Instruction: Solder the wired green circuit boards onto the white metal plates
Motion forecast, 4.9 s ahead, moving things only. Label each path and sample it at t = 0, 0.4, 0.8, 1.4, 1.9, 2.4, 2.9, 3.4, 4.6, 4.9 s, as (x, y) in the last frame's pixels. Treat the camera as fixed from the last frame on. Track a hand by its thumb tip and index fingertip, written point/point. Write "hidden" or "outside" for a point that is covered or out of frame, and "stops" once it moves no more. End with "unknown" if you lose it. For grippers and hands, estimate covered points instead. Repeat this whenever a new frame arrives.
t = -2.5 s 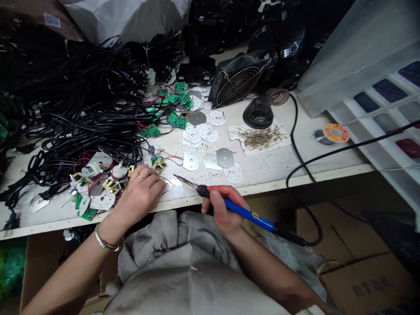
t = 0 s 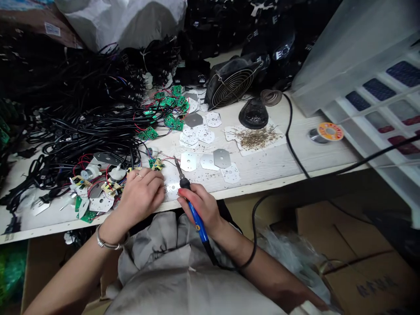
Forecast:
blue soldering iron: (193, 210) (222, 208) (214, 210) (215, 208) (213, 207) (216, 204) (224, 204) (246, 195) hidden hidden
left hand: (166, 184)/(164, 187) (163, 186)/(164, 190) (162, 187)/(165, 191) (162, 185)/(163, 189) (163, 185)/(162, 188) (163, 184)/(162, 187) (163, 185)/(162, 188) (165, 170)/(167, 167) (157, 184)/(155, 185) (161, 184)/(159, 184)
right hand: (182, 197)/(178, 191) (203, 195)/(196, 192) (195, 197)/(189, 201) (197, 195)/(191, 198) (196, 194)/(190, 198) (199, 193)/(193, 194) (210, 190)/(204, 186) (236, 185)/(233, 178) unknown

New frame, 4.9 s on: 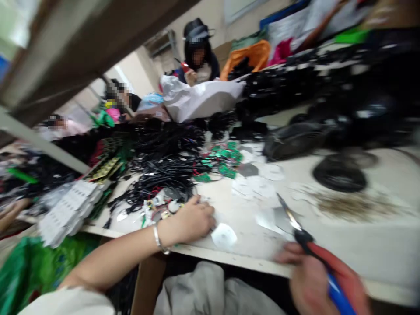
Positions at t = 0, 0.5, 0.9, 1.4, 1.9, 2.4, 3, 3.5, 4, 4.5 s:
blue soldering iron: hidden (339, 280) (338, 281) (336, 282) (332, 277) (329, 278) outside outside outside (298, 257)
white metal plate: (267, 219) (245, 193) (241, 191) (247, 210) (244, 208) (242, 210) stops
left hand: (209, 227)/(207, 226) (246, 195)/(234, 192) (241, 193)/(231, 186) (249, 216)/(233, 200) (248, 217)/(241, 211) (202, 174)/(199, 176) (215, 190)/(216, 185) (225, 200)/(221, 202) (228, 204)/(226, 208) (228, 205)/(228, 210)

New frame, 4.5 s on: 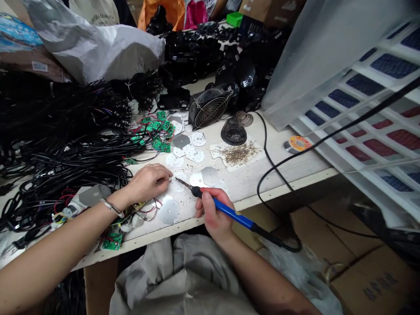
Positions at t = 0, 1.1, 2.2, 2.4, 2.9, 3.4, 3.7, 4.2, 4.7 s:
blue soldering iron: (219, 205) (214, 198) (218, 200) (218, 200) (198, 201) (212, 203) stops
right hand: (204, 192)/(201, 192) (198, 187)/(196, 188) (203, 187)/(200, 188) (203, 188)/(201, 185) (187, 192)/(185, 184) (197, 193)/(194, 192) (195, 192)/(192, 191) (196, 193)/(193, 191) (196, 192)/(194, 185)

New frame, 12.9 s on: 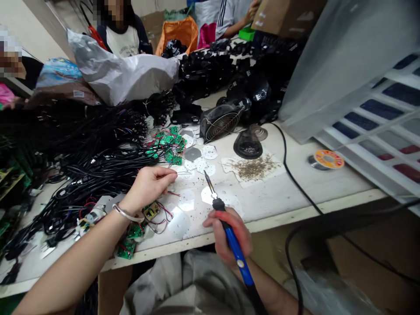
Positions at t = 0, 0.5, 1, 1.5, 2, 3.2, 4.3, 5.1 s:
blue soldering iron: (228, 233) (229, 234) (230, 234) (229, 236) (216, 220) (228, 229) (227, 224) (229, 225)
left hand: (177, 176)/(176, 177) (175, 174)/(175, 175) (173, 195)/(174, 198) (173, 198)/(175, 201) (173, 197)/(177, 194) (173, 200)/(171, 202) (172, 200)/(171, 202) (175, 201)/(175, 201)
right hand: (215, 222)/(215, 214) (217, 221)/(216, 215) (216, 223)/(214, 217) (213, 222)/(208, 220) (204, 210)/(198, 204) (212, 215)/(205, 216) (210, 210)/(202, 212) (211, 211)/(204, 212)

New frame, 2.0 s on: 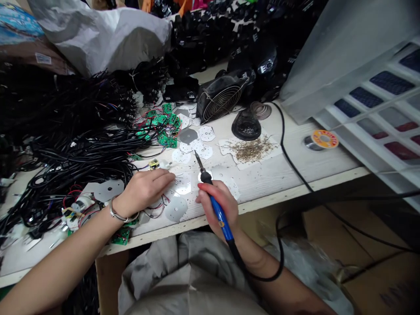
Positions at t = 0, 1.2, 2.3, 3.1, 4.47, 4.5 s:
blue soldering iron: (215, 203) (228, 211) (226, 206) (229, 207) (226, 205) (226, 205)
left hand: (168, 182)/(173, 179) (168, 185)/(167, 187) stops
right hand: (202, 193)/(197, 188) (211, 198)/(203, 199) (208, 193)/(200, 195) stops

